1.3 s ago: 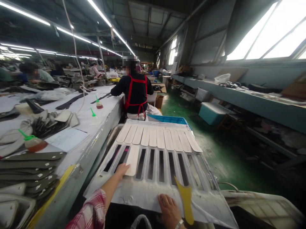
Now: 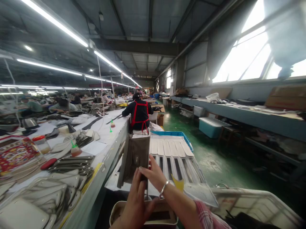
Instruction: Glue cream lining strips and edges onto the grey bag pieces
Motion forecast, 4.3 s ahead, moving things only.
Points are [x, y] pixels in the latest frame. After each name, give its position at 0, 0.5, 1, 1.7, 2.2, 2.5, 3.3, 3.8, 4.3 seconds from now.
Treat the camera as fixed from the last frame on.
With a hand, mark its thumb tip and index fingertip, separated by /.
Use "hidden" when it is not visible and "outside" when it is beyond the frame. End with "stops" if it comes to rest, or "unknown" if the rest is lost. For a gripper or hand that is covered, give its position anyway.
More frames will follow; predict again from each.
grey handbag shell with handle: [152, 216] [152, 216] [152, 216] [152, 216] outside [147, 228] outside outside outside
lining insert with cream base: [135, 159] [136, 179] [137, 189] [140, 194] [132, 209] [134, 205] [132, 217] [142, 215] [143, 213]
left hand: [152, 197]/[150, 181] [122, 188]/[117, 167] [120, 207]/[122, 189] [123, 209]/[124, 200] [106, 202]/[108, 196] [122, 206]/[121, 198] [118, 213]/[119, 194] outside/[142, 224] outside/[163, 207]
right hand: [140, 169]/[143, 158] [151, 185]/[150, 163] [154, 197]/[151, 173] [158, 205]/[152, 178] [147, 222]/[138, 194] [144, 221]/[138, 192] outside/[137, 207] [151, 203]/[147, 191] [172, 215]/[166, 207]

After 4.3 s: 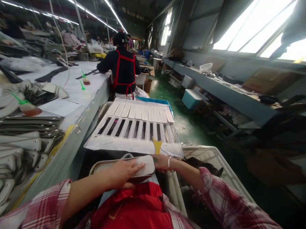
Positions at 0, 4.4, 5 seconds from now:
left hand: [133, 187]/[146, 164] [94, 169]/[93, 174] [94, 170]/[90, 178]

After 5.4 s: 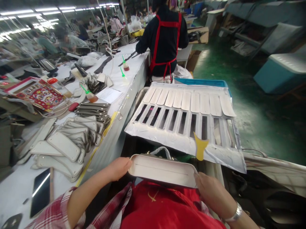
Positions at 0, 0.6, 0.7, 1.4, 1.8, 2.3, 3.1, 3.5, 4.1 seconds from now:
grey handbag shell with handle: [162, 177] [162, 180] [162, 180] [161, 180] [162, 180] [161, 182] [160, 172] [159, 170] [156, 171]
lining insert with cream base: [162, 171] [162, 173] [162, 173] [162, 172] [162, 172] [162, 172] [163, 171] [159, 173] [155, 173]
left hand: [132, 161]/[129, 170] [132, 163]/[128, 171] [132, 162]/[128, 170] [133, 161]/[129, 170] [132, 162]/[129, 169] [133, 164]/[129, 169] [136, 159]/[130, 166] [144, 168]/[135, 173] [186, 199]/[191, 183]

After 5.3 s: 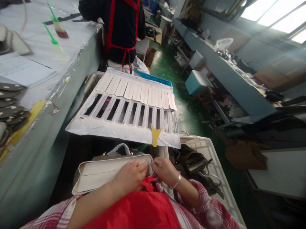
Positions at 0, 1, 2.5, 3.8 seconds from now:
grey handbag shell with handle: [112, 170] [112, 168] [117, 175] [125, 177]
lining insert with cream base: [112, 174] [112, 173] [117, 172] [122, 178]
left hand: [145, 188]/[148, 169] [145, 187]/[146, 171] [123, 182]/[127, 164] [134, 166]/[138, 160]
right hand: [151, 164]/[155, 171] [153, 165]/[157, 170] [145, 165]/[152, 167] [148, 161]/[145, 158]

